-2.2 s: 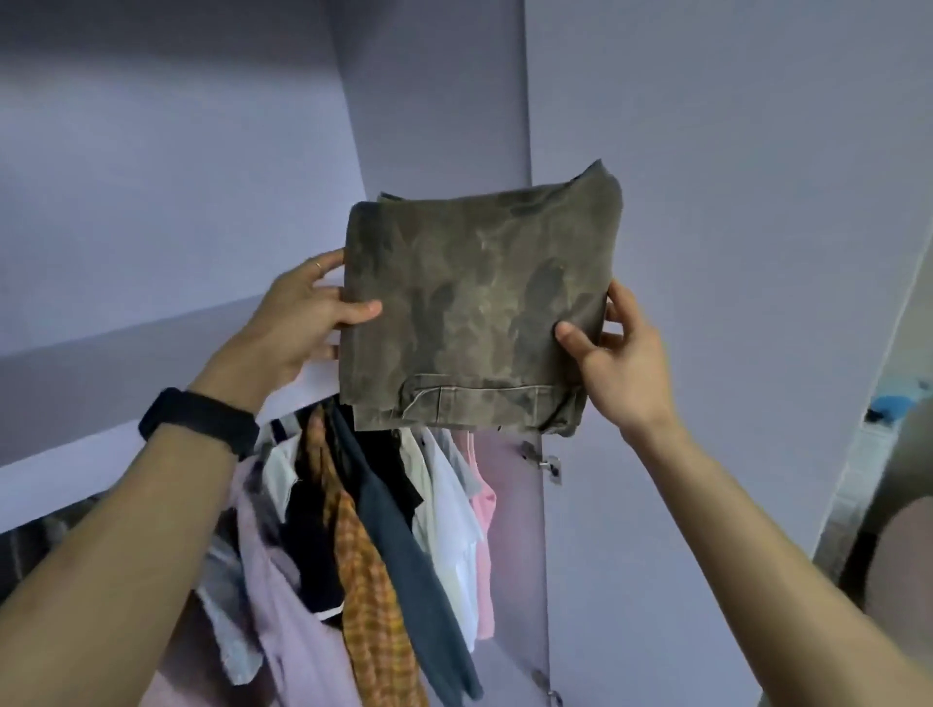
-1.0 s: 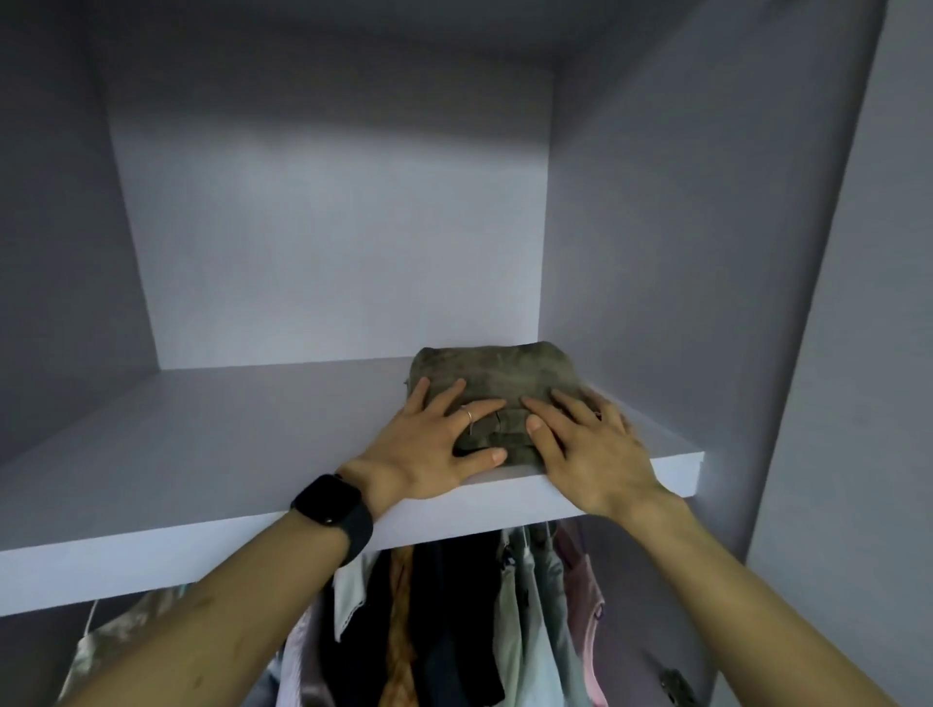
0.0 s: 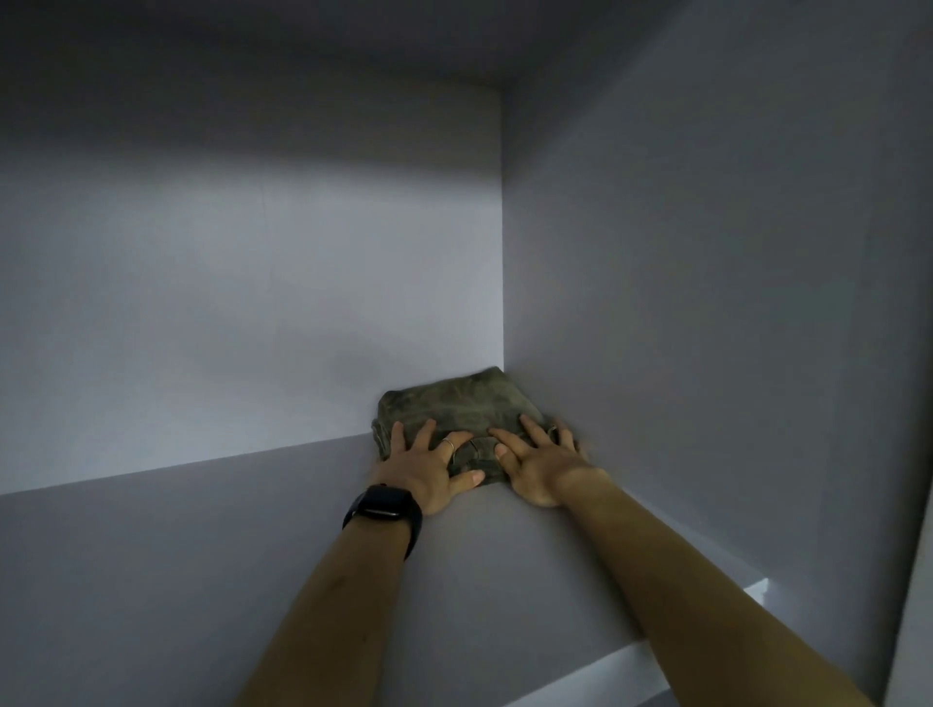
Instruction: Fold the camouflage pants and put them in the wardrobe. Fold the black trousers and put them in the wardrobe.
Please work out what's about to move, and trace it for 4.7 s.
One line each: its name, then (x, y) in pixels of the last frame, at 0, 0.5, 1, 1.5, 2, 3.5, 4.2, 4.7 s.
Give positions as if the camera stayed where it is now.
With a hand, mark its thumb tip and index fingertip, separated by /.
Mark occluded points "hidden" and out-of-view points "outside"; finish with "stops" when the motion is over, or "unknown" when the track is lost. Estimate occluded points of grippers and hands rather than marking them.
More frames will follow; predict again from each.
camouflage pants: (464, 417) (444, 421) hidden hidden hidden hidden hidden hidden
left hand: (485, 474)/(467, 433) (530, 491)/(528, 424) unknown
right hand: (497, 448)/(493, 426) (580, 530)/(566, 455) unknown

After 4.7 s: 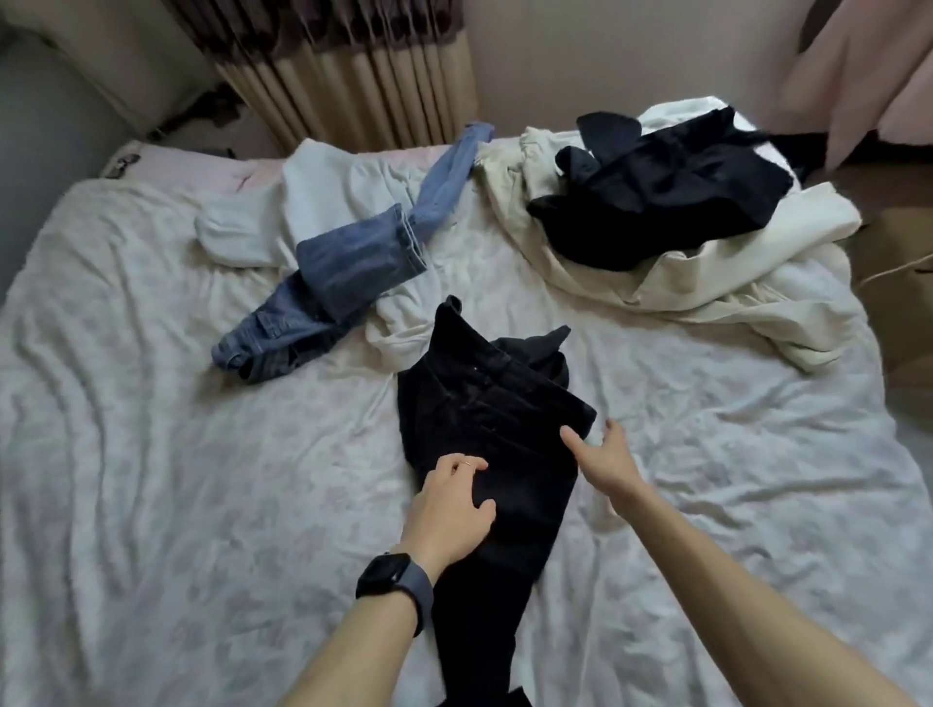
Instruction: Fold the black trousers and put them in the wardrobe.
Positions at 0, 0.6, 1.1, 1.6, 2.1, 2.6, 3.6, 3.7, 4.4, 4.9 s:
black trousers: (496, 496) (492, 442) (309, 558) outside hidden hidden hidden hidden (663, 524) (608, 450)
left hand: (491, 496)/(485, 461) (487, 431)/(485, 430) (145, 549)/(139, 530) outside unknown
right hand: (561, 428)/(602, 423) (565, 440)/(545, 430) (454, 452)/(449, 340) (525, 382)/(482, 380) unknown

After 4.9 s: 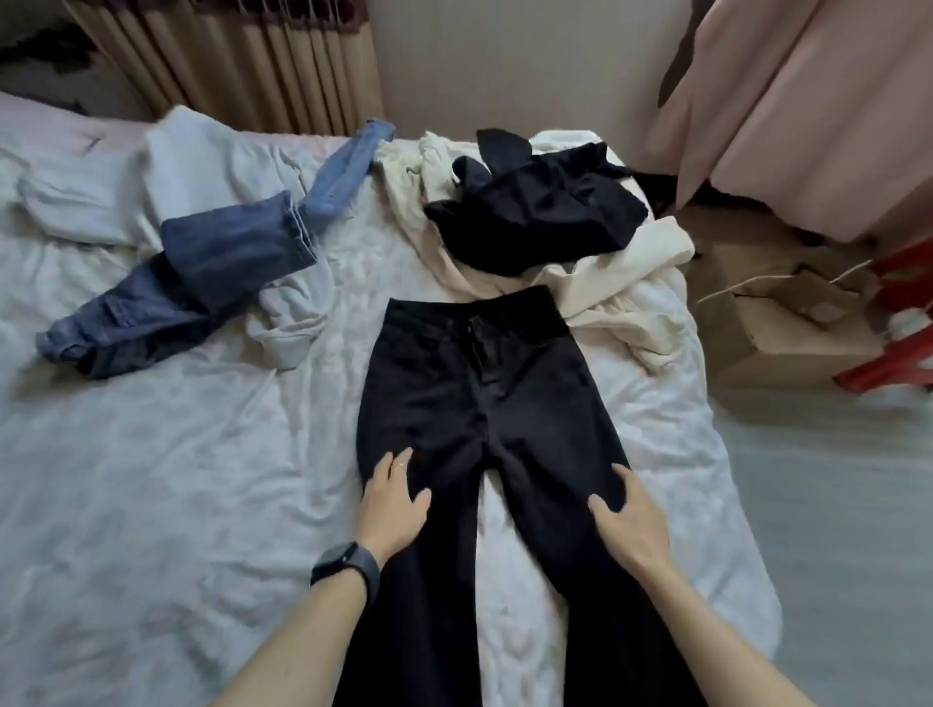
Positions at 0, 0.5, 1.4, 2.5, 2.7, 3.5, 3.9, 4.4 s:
black trousers: (490, 452) (508, 551) outside (504, 640) (495, 660) (494, 645) (494, 645) (496, 547)
left hand: (426, 487)/(404, 446) outside outside outside outside outside outside outside/(648, 695)
right hand: (595, 498)/(614, 468) outside outside outside outside outside outside (662, 575)/(661, 564)

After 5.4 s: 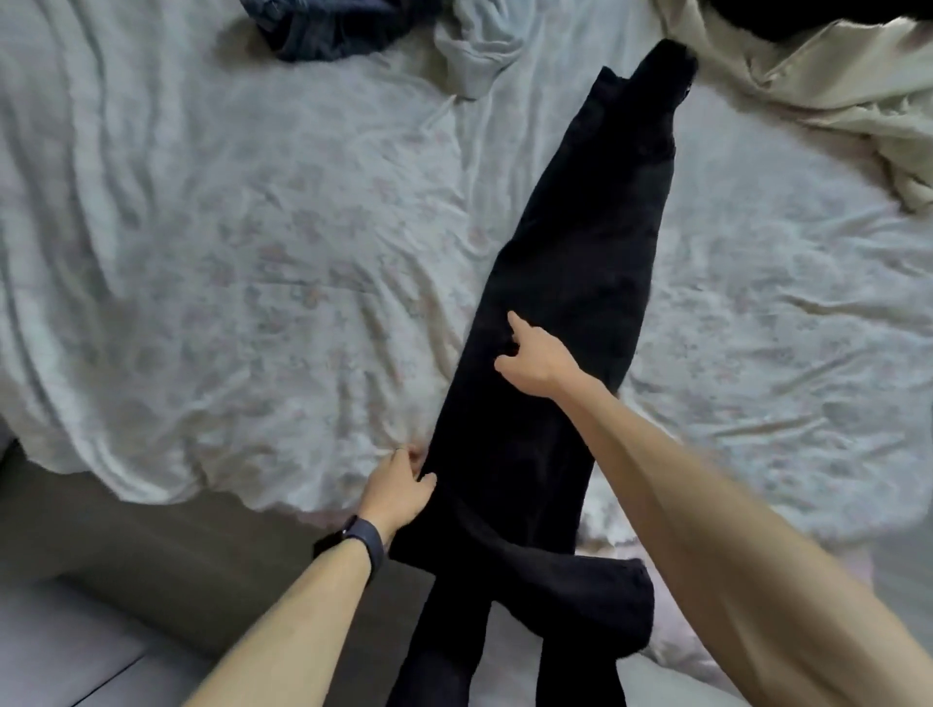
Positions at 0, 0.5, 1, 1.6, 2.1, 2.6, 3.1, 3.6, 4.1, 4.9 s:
black trousers: (554, 328) (535, 346) (535, 346) (520, 338) (569, 332) (575, 326) (556, 338) (553, 373) (545, 364) (537, 370)
left hand: (430, 470)/(418, 455) (491, 301)/(488, 273) (592, 191)/(593, 162) (606, 252)/(588, 249) (607, 255)/(606, 225) (545, 305)/(541, 265) (517, 541)/(468, 544) (372, 605)/(372, 582) (410, 557)/(398, 539) (401, 560)/(398, 548)
right hand: (502, 360)/(510, 306) (578, 345)/(587, 318) (671, 248)/(658, 251) (593, 284)/(589, 287) (708, 276)/(692, 291) (615, 342)/(636, 347) (541, 621)/(547, 607) (492, 675)/(519, 637) (507, 614)/(515, 632) (503, 605)/(508, 612)

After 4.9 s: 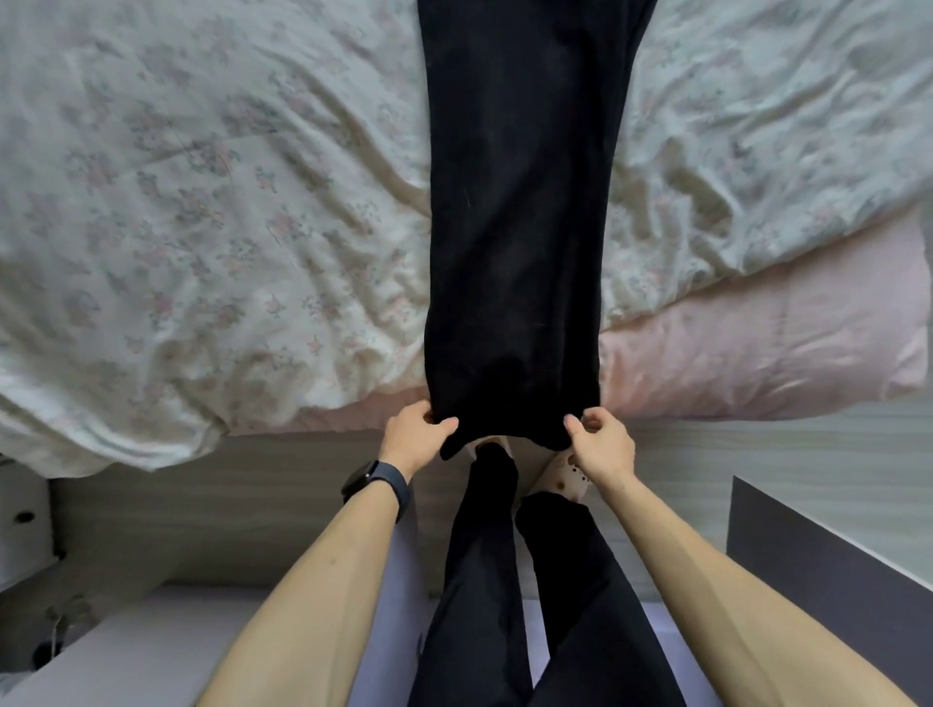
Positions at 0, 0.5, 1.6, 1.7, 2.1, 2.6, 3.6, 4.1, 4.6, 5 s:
black trousers: (518, 160) (524, 167) (602, 342) (602, 357) (611, 393) (669, 484) outside outside outside (542, 4)
left hand: (454, 415)/(447, 409) (456, 414)/(447, 414) (447, 635)/(451, 685) (440, 643)/(441, 703) (462, 699)/(451, 680) outside outside outside outside outside
right hand: (569, 416)/(576, 422) (579, 422)/(599, 407) (733, 633)/(728, 643) (727, 656)/(734, 667) (738, 706)/outside outside outside outside outside outside

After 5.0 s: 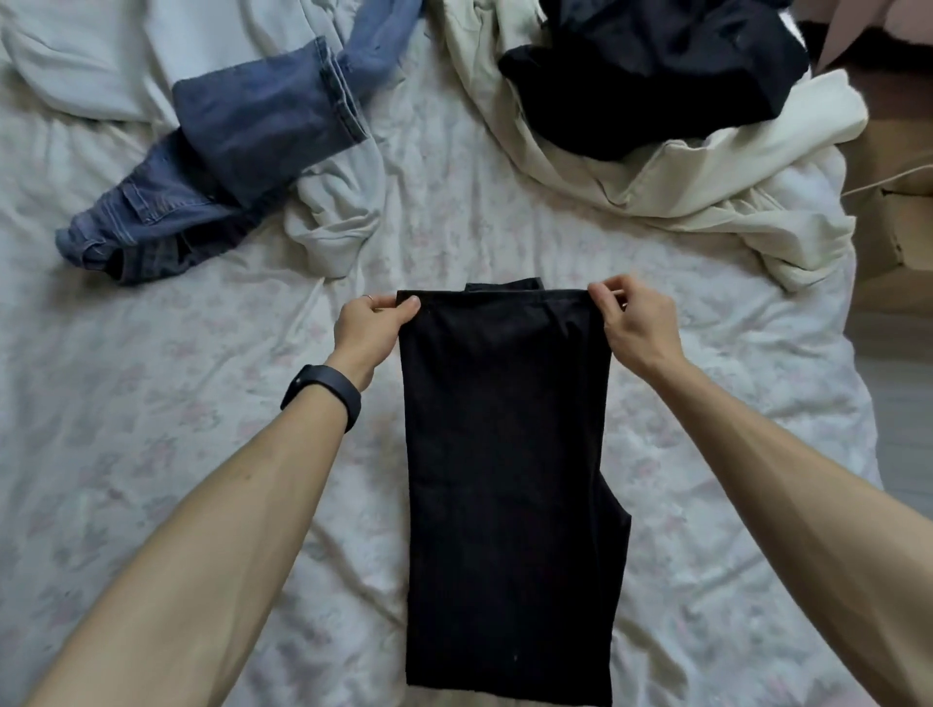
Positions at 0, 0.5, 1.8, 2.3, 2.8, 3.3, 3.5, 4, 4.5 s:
black trousers: (507, 488) (505, 467) (508, 474) (539, 689) outside (528, 689) (523, 619) (509, 589) (516, 598)
left hand: (418, 298)/(405, 304) (483, 395)/(466, 343) (460, 624)/(469, 573) outside outside (413, 597)/(422, 562) (427, 516)/(435, 495) (450, 500)/(442, 474) (484, 551)/(472, 490)
right hand: (595, 283)/(593, 296) (531, 367)/(553, 326) (567, 656)/(545, 593) outside outside (583, 600)/(595, 573) (576, 510)/(582, 503) (568, 484)/(585, 465) (533, 557)/(545, 501)

